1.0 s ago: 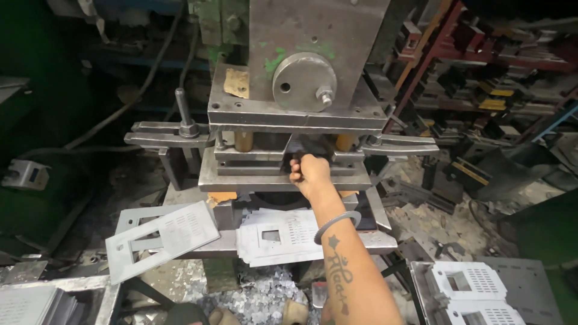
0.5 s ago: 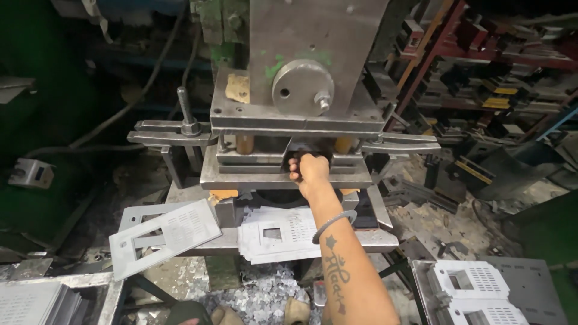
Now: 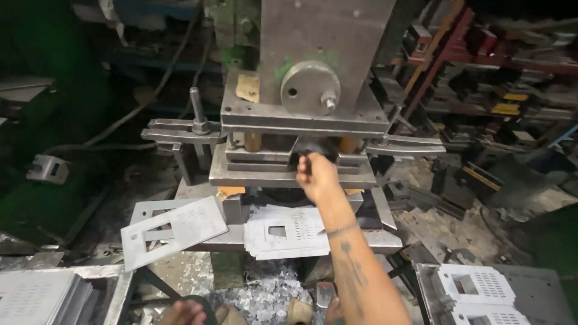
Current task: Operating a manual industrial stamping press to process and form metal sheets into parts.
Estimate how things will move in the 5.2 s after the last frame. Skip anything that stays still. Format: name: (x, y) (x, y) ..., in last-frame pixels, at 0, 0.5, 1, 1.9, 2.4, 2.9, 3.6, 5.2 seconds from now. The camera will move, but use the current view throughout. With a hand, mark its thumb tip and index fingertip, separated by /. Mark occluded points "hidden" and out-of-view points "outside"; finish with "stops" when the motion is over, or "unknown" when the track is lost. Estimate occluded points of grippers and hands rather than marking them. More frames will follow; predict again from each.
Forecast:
slotted metal sheet with window: (303, 155) (287, 227) (287, 227) (287, 227) (287, 227) (287, 227) (287, 227) hidden
slotted metal sheet with window: (174, 232) (170, 226) (132, 234) (299, 151) (303, 156) (300, 157) (290, 163) (288, 225)
slotted metal sheet with window: hidden hidden (178, 231) (178, 231) (178, 231) (178, 231) (159, 228) (298, 149)
left hand: (177, 301)/(193, 302) (120, 248)/(127, 258) (64, 264)/(83, 266) (214, 282)/(223, 280) unknown
right hand: (308, 156)/(306, 157) (305, 249)/(298, 260) (295, 253)/(287, 264) (305, 151)/(300, 153) (309, 162)/(305, 160) (306, 160)/(299, 158) (303, 170)/(302, 176) (308, 156)/(303, 153)

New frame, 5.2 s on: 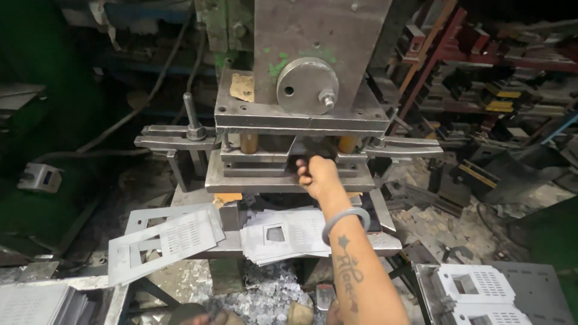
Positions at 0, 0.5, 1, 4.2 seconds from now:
slotted metal sheet with window: (298, 157) (299, 158) (298, 160) (289, 232)
slotted metal sheet with window: (163, 246) (163, 246) (163, 246) (298, 159)

